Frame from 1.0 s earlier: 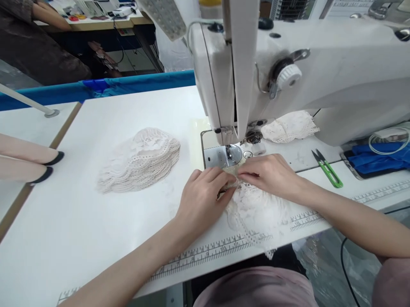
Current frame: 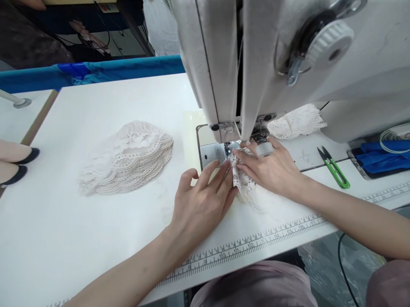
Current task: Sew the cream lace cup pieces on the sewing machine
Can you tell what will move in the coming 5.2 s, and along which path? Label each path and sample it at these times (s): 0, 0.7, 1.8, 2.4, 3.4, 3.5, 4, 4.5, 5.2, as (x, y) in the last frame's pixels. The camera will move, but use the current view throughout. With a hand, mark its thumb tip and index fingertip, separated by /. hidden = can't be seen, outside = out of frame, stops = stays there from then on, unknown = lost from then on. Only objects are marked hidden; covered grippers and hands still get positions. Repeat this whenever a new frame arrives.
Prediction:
cream lace cup piece: (249, 181) (246, 173) (241, 156) (239, 155) (239, 153) (239, 152) (239, 153) (237, 152) (234, 153)
left hand: (232, 185)/(236, 171) (234, 181)/(234, 167) (227, 177)/(239, 165) (230, 163)/(233, 167) (231, 182)/(237, 174) (232, 180)/(235, 172) (232, 181)/(234, 174) (230, 176)/(231, 168) (229, 171)/(231, 162)
right hand: (240, 163)/(243, 159) (240, 158)/(244, 158) (249, 164)/(243, 166) (247, 164)/(239, 166) (246, 167)/(237, 174) (245, 166)/(237, 170) (239, 173)/(236, 168) (244, 165)/(237, 164) (246, 158)/(238, 157)

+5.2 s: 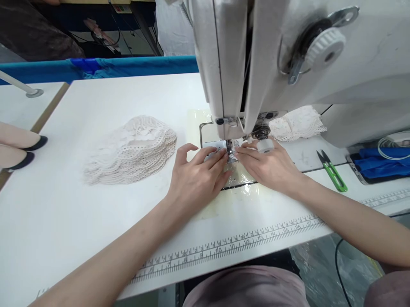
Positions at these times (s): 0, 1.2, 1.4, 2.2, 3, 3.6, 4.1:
cream lace cup piece: (236, 151) (236, 153) (238, 152) (217, 170) (212, 154) (212, 155) (223, 158)
left hand: (229, 168)/(232, 159) (229, 168)/(233, 160) (232, 171)/(239, 163) (200, 156)/(209, 149) (236, 185)/(234, 169) (226, 180)/(232, 176) (231, 162)/(233, 152)
right hand: (247, 157)/(238, 155) (250, 157)/(239, 156) (245, 155)/(239, 154) (255, 162)/(238, 165) (251, 164)/(238, 164) (245, 167)/(234, 164) (238, 149)/(235, 150)

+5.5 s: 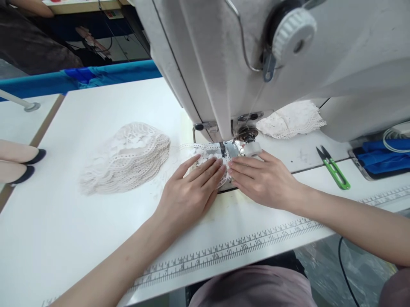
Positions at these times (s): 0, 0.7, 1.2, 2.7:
cream lace cup piece: (205, 159) (206, 156) (206, 155) (205, 149)
left hand: (218, 184)/(231, 170) (219, 179)/(230, 166) (220, 180)/(230, 167) (220, 176)/(225, 161)
right hand: (235, 177)/(229, 172) (234, 174)/(228, 166) (233, 174)/(228, 168) (231, 167)/(228, 159)

